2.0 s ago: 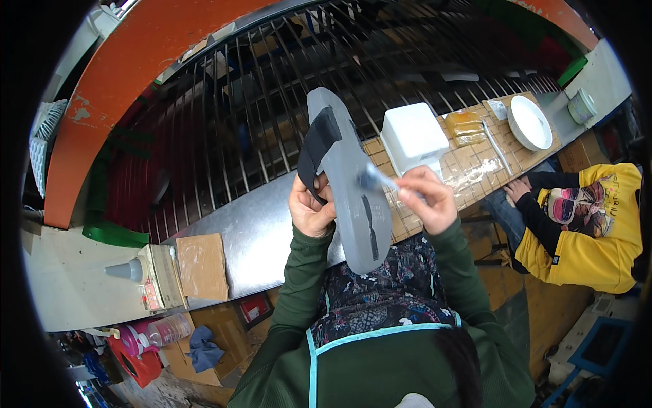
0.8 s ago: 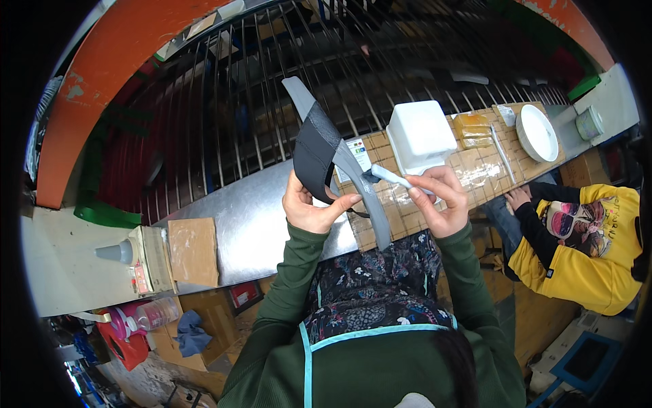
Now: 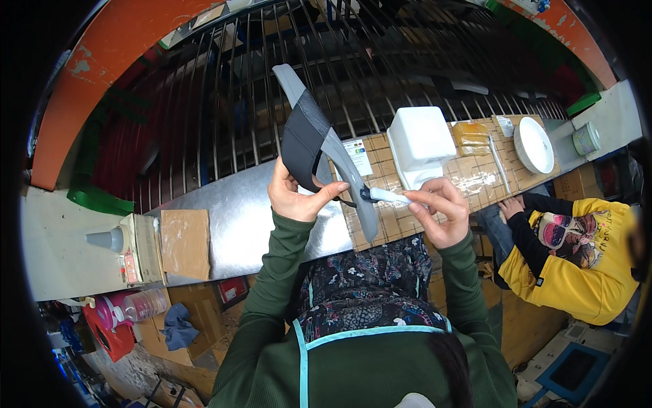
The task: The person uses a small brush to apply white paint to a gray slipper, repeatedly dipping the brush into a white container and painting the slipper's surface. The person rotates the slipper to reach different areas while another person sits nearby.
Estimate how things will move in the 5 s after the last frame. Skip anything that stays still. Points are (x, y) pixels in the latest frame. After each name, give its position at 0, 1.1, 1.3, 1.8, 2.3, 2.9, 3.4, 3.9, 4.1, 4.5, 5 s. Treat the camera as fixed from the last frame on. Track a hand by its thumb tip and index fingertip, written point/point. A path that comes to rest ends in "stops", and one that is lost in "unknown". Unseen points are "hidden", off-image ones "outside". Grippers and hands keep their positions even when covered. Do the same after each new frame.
gray slipper with black strap: (325, 151) (331, 154) (341, 151) (345, 151) (339, 153) (309, 139) (322, 151) (340, 177) (332, 171) (332, 177) (316, 165)
small pale blue brush: (397, 198) (400, 193) (401, 179) (398, 160) (391, 158) (362, 186) (360, 210) (401, 131) (359, 197) (384, 147) (368, 200)
left hand: (345, 187)/(310, 153) (334, 151)/(315, 136) (337, 138)/(326, 131) (341, 124)/(335, 135) (339, 124)/(338, 139) (303, 158)/(305, 126) (306, 178)/(303, 149) (318, 198)/(319, 171) (315, 194)/(318, 168) (306, 196)/(313, 173) (297, 191)/(306, 171)
right hand: (410, 205)/(409, 192) (410, 204)/(410, 189) (411, 190)/(411, 173) (411, 170)/(408, 154) (407, 164)/(399, 150) (378, 196)/(375, 181) (374, 215)/(370, 202) (412, 154)/(412, 137) (382, 201)/(373, 187) (401, 159)/(398, 143) (384, 206)/(380, 192)

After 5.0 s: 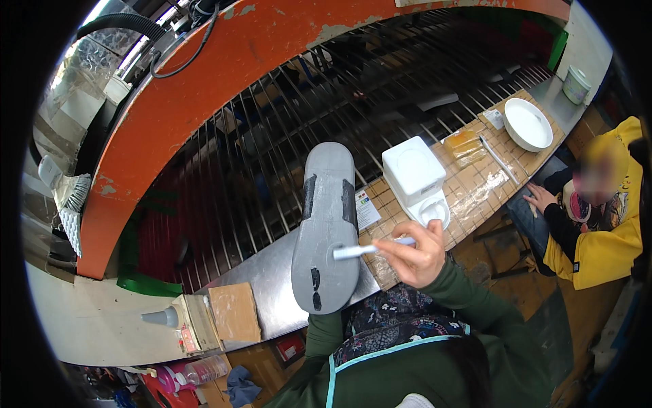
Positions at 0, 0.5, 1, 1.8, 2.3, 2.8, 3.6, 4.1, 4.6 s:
gray slipper with black strap: (327, 226) (323, 216) (320, 214) (280, 183) (275, 178) (267, 184) stops
gray slipper with black strap: (428, 103) (428, 103) (428, 103) (428, 103) (428, 103) (428, 103) (348, 168) (343, 248) (327, 256)
small pale blue brush: (371, 248) (368, 268) (357, 243) (405, 251) (405, 252) (399, 255) (425, 253) (460, 215) (457, 213)
left hand: (319, 252)/(325, 232) (312, 246)/(320, 225) (311, 242)/(317, 222) (291, 189)/(284, 198) (284, 187)/(283, 190) (337, 160)/(340, 163) (351, 226)/(343, 195) (376, 294)/(349, 261) (301, 282)/(300, 250)
right hand: (387, 248)/(378, 238) (381, 267)/(373, 257) (374, 244)/(363, 235) (408, 258)/(399, 266) (409, 260)/(398, 265) (403, 261)/(393, 266) (426, 259)/(415, 262) (464, 218)/(464, 215) (454, 214)/(454, 210)

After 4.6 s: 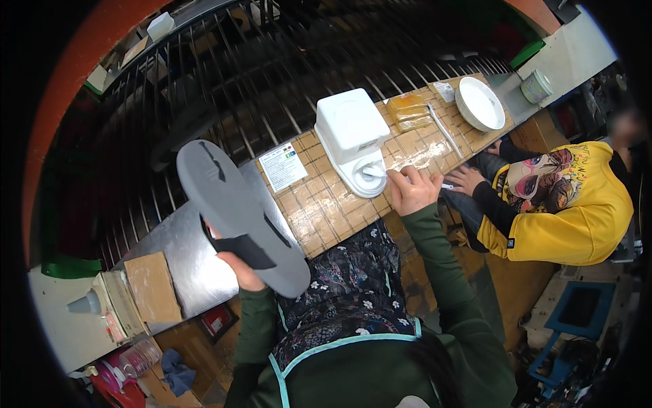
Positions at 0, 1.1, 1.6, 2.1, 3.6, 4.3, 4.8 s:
gray slipper with black strap: (242, 219) (309, 197) (307, 200) (303, 207) (305, 204) stops
small pale blue brush: (394, 177) (334, 187) (329, 147) (338, 122) (345, 152) (338, 156) (331, 160)
left hand: (214, 252)/(213, 213) (282, 242)/(315, 199) (300, 259)/(309, 203) (304, 272)/(308, 227) (296, 260)/(297, 202) (288, 238)/(295, 196) (279, 222)/(293, 187)
right hand: (391, 179)/(391, 175) (343, 192)/(342, 174) (338, 155)/(335, 138) (351, 128)/(348, 115) (356, 152)/(350, 142) (348, 157)/(342, 144) (344, 162)/(336, 149)

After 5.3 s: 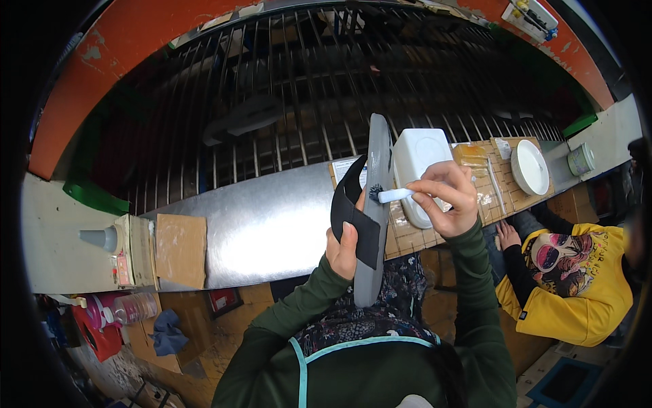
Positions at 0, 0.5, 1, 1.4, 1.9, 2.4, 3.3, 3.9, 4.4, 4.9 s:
gray slipper with black strap: (369, 212) (368, 210) (374, 217) (357, 216) (355, 217) (350, 212) (354, 209) (357, 210) (355, 205) (352, 200)
small pale blue brush: (404, 193) (401, 201) (416, 173) (385, 224) (406, 196) (386, 248) (393, 210) (394, 223) (391, 232) (388, 239)
left hand: (347, 220)/(364, 192) (342, 218)/(359, 185) (333, 222)/(361, 181) (306, 214)/(341, 179) (302, 211)/(340, 183) (315, 218)/(336, 174) (335, 221)/(344, 183) (338, 219)/(351, 180) (335, 212)/(345, 171) (328, 203)/(346, 165)
right hand: (414, 197)/(413, 184) (414, 204)/(410, 193) (422, 180)/(420, 168) (399, 219)/(393, 209) (409, 206)/(406, 197) (389, 254)/(388, 242) (397, 220)/(401, 205) (404, 230)/(404, 217) (398, 242)/(399, 227) (397, 246)/(397, 234)

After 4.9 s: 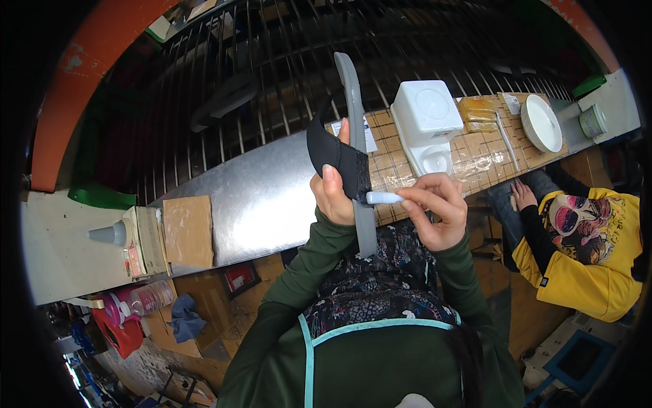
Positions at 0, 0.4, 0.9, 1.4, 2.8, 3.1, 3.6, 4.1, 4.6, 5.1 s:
gray slipper with black strap: (350, 158) (358, 163) (359, 183) (353, 168) (342, 158) (345, 155) (347, 153) stops
small pale blue brush: (393, 198) (388, 196) (398, 193) (398, 190) (408, 190) (409, 184) (407, 187) (410, 191) stops
left hand: (324, 162)/(341, 123) (310, 154)/(337, 120) (349, 226)/(344, 156) (383, 224)/(330, 139) (381, 233)/(344, 144) (383, 234)/(347, 140) (379, 233)/(342, 131) (377, 232)/(340, 123) (379, 235)/(346, 123) (376, 232)/(347, 124)
right hand: (404, 205)/(402, 192) (397, 202)/(394, 189) (407, 194)/(402, 183) (407, 197)/(399, 188) (420, 201)/(418, 184) (416, 199)/(417, 181) (420, 193)/(417, 179) (425, 195)/(421, 182) (427, 191)/(423, 178) (426, 195)/(421, 183)

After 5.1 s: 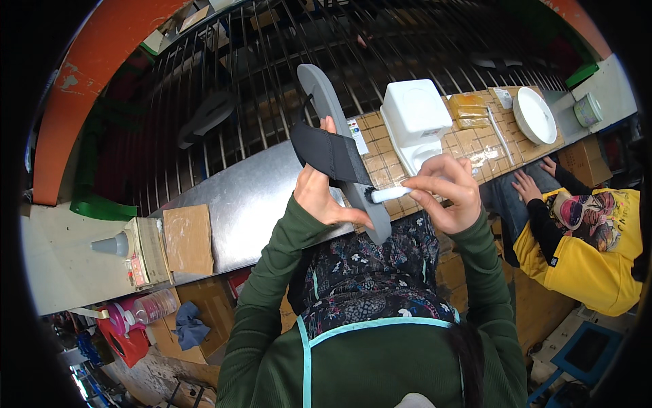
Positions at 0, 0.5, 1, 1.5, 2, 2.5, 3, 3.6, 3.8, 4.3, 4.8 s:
gray slipper with black strap: (339, 155) (334, 149) (334, 148) (341, 149) (345, 149) (348, 159) (375, 194) (396, 230) (397, 233) (401, 237) (401, 237)
small pale blue brush: (400, 191) (400, 193) (400, 193) (402, 189) (402, 182) (396, 169) (392, 170) (394, 183) (395, 188) (401, 195) (407, 204)
left hand: (369, 233)/(333, 129) (363, 221)/(330, 123) (358, 212)/(315, 111) (360, 199)/(315, 107) (357, 166)/(322, 107) (330, 150)/(354, 138) (336, 170)/(388, 170) (346, 186)/(407, 198) (346, 186)/(408, 202) (351, 190)/(408, 207) (348, 190)/(409, 208)
right hand: (415, 195)/(410, 183) (413, 196)/(409, 183) (412, 196)/(408, 184) (413, 192)/(410, 179) (414, 184)/(410, 169) (414, 170)/(405, 157) (407, 170)/(398, 155) (410, 182)/(402, 171) (408, 187)/(400, 174) (416, 194)/(409, 184) (423, 200)/(416, 191)

